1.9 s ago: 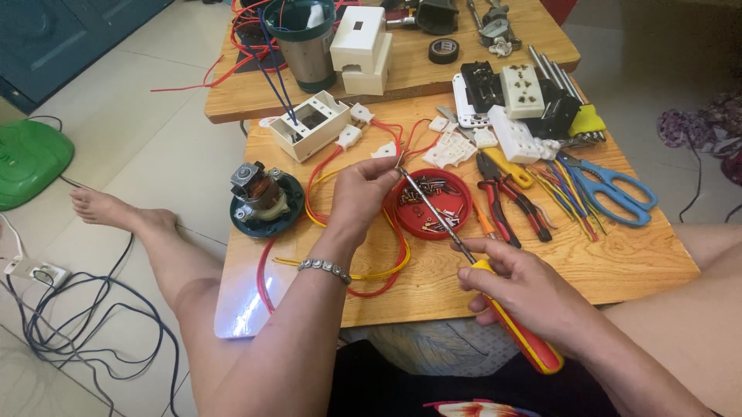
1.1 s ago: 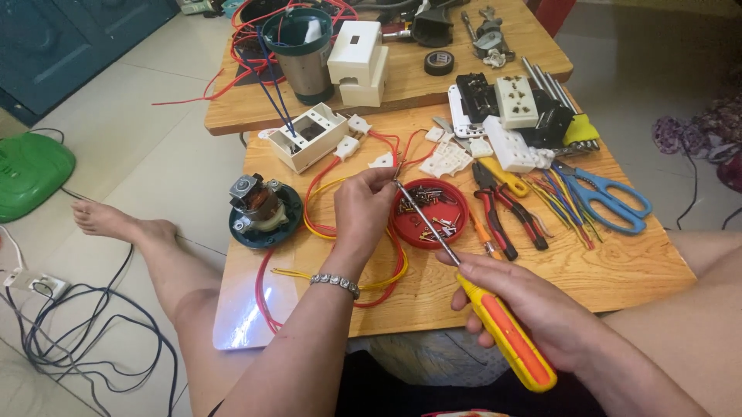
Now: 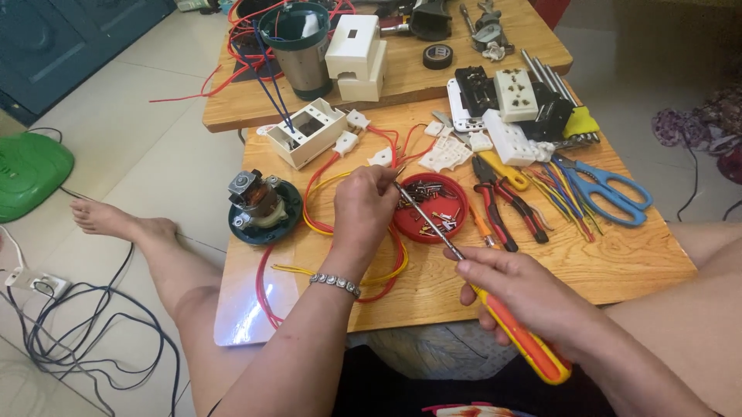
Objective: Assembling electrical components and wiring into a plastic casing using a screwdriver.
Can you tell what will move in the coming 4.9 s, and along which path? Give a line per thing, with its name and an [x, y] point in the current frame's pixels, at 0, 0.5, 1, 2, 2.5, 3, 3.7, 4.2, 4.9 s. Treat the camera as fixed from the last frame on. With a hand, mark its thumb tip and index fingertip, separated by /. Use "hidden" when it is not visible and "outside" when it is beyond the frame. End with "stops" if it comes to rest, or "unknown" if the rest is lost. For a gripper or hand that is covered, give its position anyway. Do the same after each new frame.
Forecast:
yellow and red screwdriver: [485, 290] [490, 297] [496, 313] [499, 314] [504, 315] [503, 315] [507, 316] [516, 312] [514, 321]
small metal plug pin: [399, 174] [408, 176] [419, 187] [424, 188] [424, 185] [416, 182] [422, 185] [424, 184] [432, 188]
left hand: [390, 190]/[392, 177] [395, 194]/[401, 178] [408, 201]/[412, 188] [408, 206]/[419, 187] [417, 190]/[421, 188] [410, 186]/[416, 185] [415, 190]/[420, 187] [416, 190]/[422, 186] [424, 193]/[428, 189]
right hand: [465, 267]/[452, 259] [463, 299]/[456, 283] [464, 278]/[464, 295] [461, 267]/[462, 281] [469, 265]/[457, 278] [472, 261]/[453, 281] [467, 272]/[469, 282] [473, 258]/[468, 275] [460, 259]/[462, 266]

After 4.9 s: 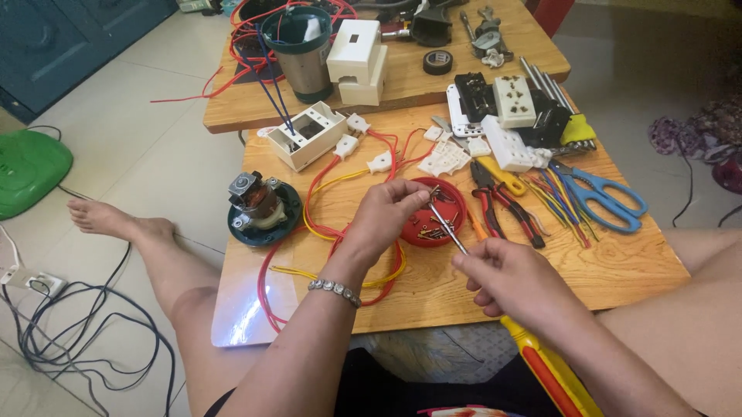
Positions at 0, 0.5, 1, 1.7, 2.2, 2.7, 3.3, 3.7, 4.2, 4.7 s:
yellow and red screwdriver: [516, 324] [520, 326] [524, 327] [532, 329] [537, 326] [535, 324] [536, 323] [528, 325] stops
left hand: [427, 196]/[431, 193] [428, 200]/[433, 197] [430, 202]/[435, 196] [424, 203]/[427, 201] [437, 228]/[429, 210] [378, 188]/[373, 199] [370, 196]/[372, 196] [349, 175]/[345, 176] [382, 222]/[379, 219] [376, 198]/[378, 180]
right hand: [462, 262]/[465, 269] [461, 259]/[466, 262] [471, 248]/[457, 261] [481, 252]/[469, 263] [491, 246]/[478, 257] [483, 251]/[475, 262] [482, 253]/[477, 262] [477, 261]/[462, 270] [485, 256]/[478, 255] [477, 268]/[467, 257]

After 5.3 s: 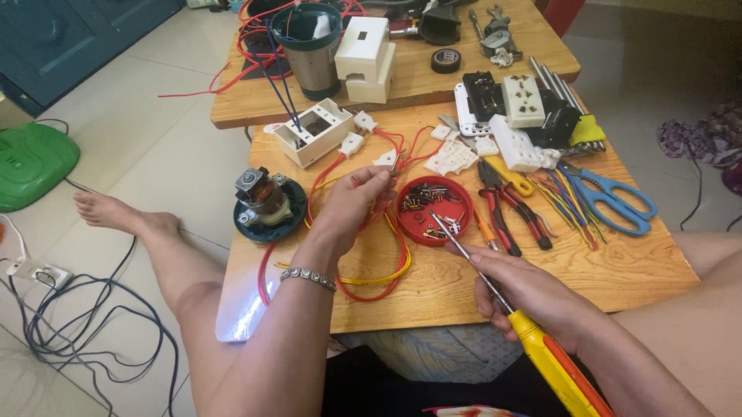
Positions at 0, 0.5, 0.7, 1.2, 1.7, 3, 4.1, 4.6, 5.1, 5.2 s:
yellow and red screwdriver: [519, 321] [515, 317] [515, 317] [515, 318] [511, 318] [501, 314] [495, 280] [494, 267] [490, 305] [489, 306]
small metal plug pin: [395, 169] [411, 176] [410, 177] [407, 174] [413, 181] [431, 194] hidden hidden [402, 179] [402, 180]
left hand: [385, 176]/[394, 173] [403, 189]/[411, 181] [402, 188]/[409, 179] [392, 179]/[402, 179] [401, 192]/[411, 180] [417, 205]/[428, 196] [412, 190]/[407, 171] [442, 218]/[443, 204] [392, 183]/[396, 186] [391, 189]/[400, 194]
right hand: [475, 251]/[446, 250] [476, 252]/[454, 254] [474, 254]/[454, 247] [473, 255]/[452, 249] [471, 257]/[452, 248] [463, 258]/[449, 241] [452, 223]/[452, 234] [454, 204]/[452, 221] [449, 249]/[436, 243] [452, 248]/[428, 256]

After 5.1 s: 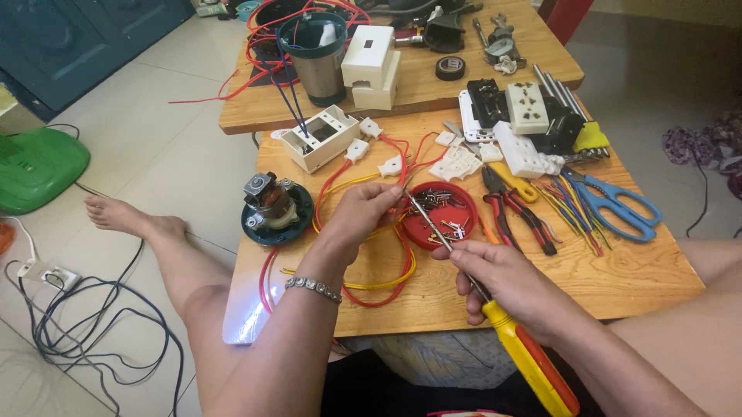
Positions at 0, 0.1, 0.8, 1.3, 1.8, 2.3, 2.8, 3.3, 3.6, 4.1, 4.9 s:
yellow and red screwdriver: [495, 312] [494, 313] [497, 316] [499, 321] [495, 304] [497, 297] [500, 295] [494, 324] [489, 323] [489, 319] [495, 321]
left hand: [398, 189]/[402, 192] [397, 195]/[406, 200] [401, 197]/[409, 203] [405, 199]/[413, 206] [395, 189]/[403, 190] [391, 184]/[398, 185] [395, 186]/[401, 189] [404, 198]/[409, 203] [405, 195]/[409, 199] stops
right hand: [455, 256]/[441, 249] [457, 254]/[434, 262] [456, 255]/[433, 267] [467, 287]/[463, 309] [498, 318]/[480, 315] [505, 296]/[486, 310] [482, 311]/[495, 291] [488, 295]/[461, 308] [470, 302]/[473, 309] [465, 299]/[470, 302] [465, 287]/[463, 297]

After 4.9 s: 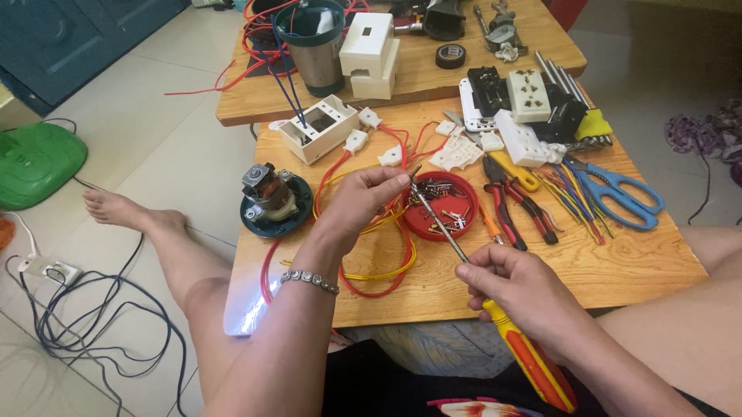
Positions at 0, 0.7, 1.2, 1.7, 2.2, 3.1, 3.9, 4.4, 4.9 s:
yellow and red screwdriver: [494, 306] [509, 306] [517, 303] [538, 298] [537, 298] [535, 298] [522, 288] [516, 282] [535, 263]
white plug with red cord: [355, 141] [355, 141] [355, 141] [355, 141] [355, 141] [355, 141] [378, 101] [381, 84] [466, 199]
red cord with white plug and loose ends: [403, 160] [406, 156] [407, 156] [402, 166] [402, 166] [395, 163] [415, 151] stops
small metal plug pin: [415, 173] [422, 176] [422, 178] [454, 221] hidden hidden hidden hidden hidden
left hand: [406, 180]/[412, 181] [411, 185]/[417, 183] [412, 182]/[417, 180] [449, 225]/[441, 218] [384, 228]/[373, 187] [379, 184]/[370, 185] [358, 158]/[339, 130] [333, 143]/[338, 138] [384, 188]/[393, 178]
right hand: [464, 272]/[462, 283] [466, 261]/[463, 272] [484, 250]/[466, 263] [506, 240]/[492, 253] [505, 240]/[491, 255] [502, 240]/[489, 255] [492, 243]/[471, 246] [488, 244]/[466, 229] [508, 206]/[482, 205]

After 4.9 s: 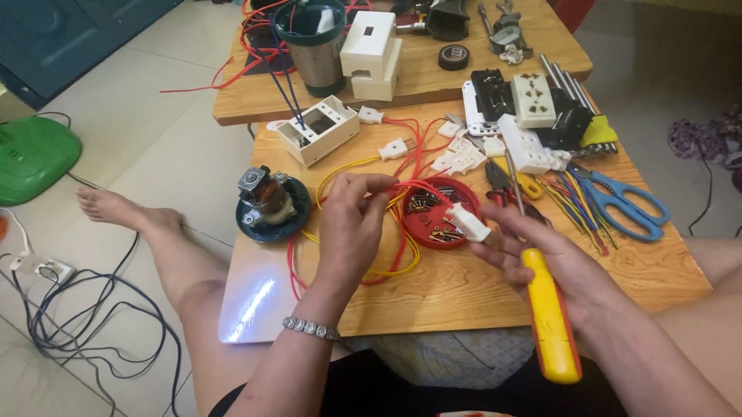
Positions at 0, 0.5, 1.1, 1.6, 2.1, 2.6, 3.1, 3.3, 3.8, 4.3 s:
yellow and red screwdriver: [537, 272] [527, 258] [508, 326] [504, 320] [507, 320] [507, 318] [496, 307] [492, 307] [496, 313] [501, 303]
white plug with red cord: [467, 222] [467, 249] [406, 202] [425, 204] [433, 203] [430, 203] [421, 194] [423, 195] [429, 204] [425, 199]
left hand: [385, 196]/[394, 186] [446, 236]/[439, 204] [403, 206]/[405, 193] [421, 211]/[420, 194] [427, 209]/[422, 192] [421, 210]/[417, 193] [410, 197]/[403, 182] [410, 198]/[405, 182] [410, 207]/[408, 190] [412, 201]/[404, 187]
right hand: [510, 215]/[484, 213] [488, 248]/[481, 211] [476, 282]/[456, 275] [477, 272]/[454, 275] [480, 274]/[456, 277] [501, 316]/[498, 332] [513, 299]/[467, 315] [507, 302]/[464, 312] [494, 314]/[485, 335] [495, 310]/[491, 329]

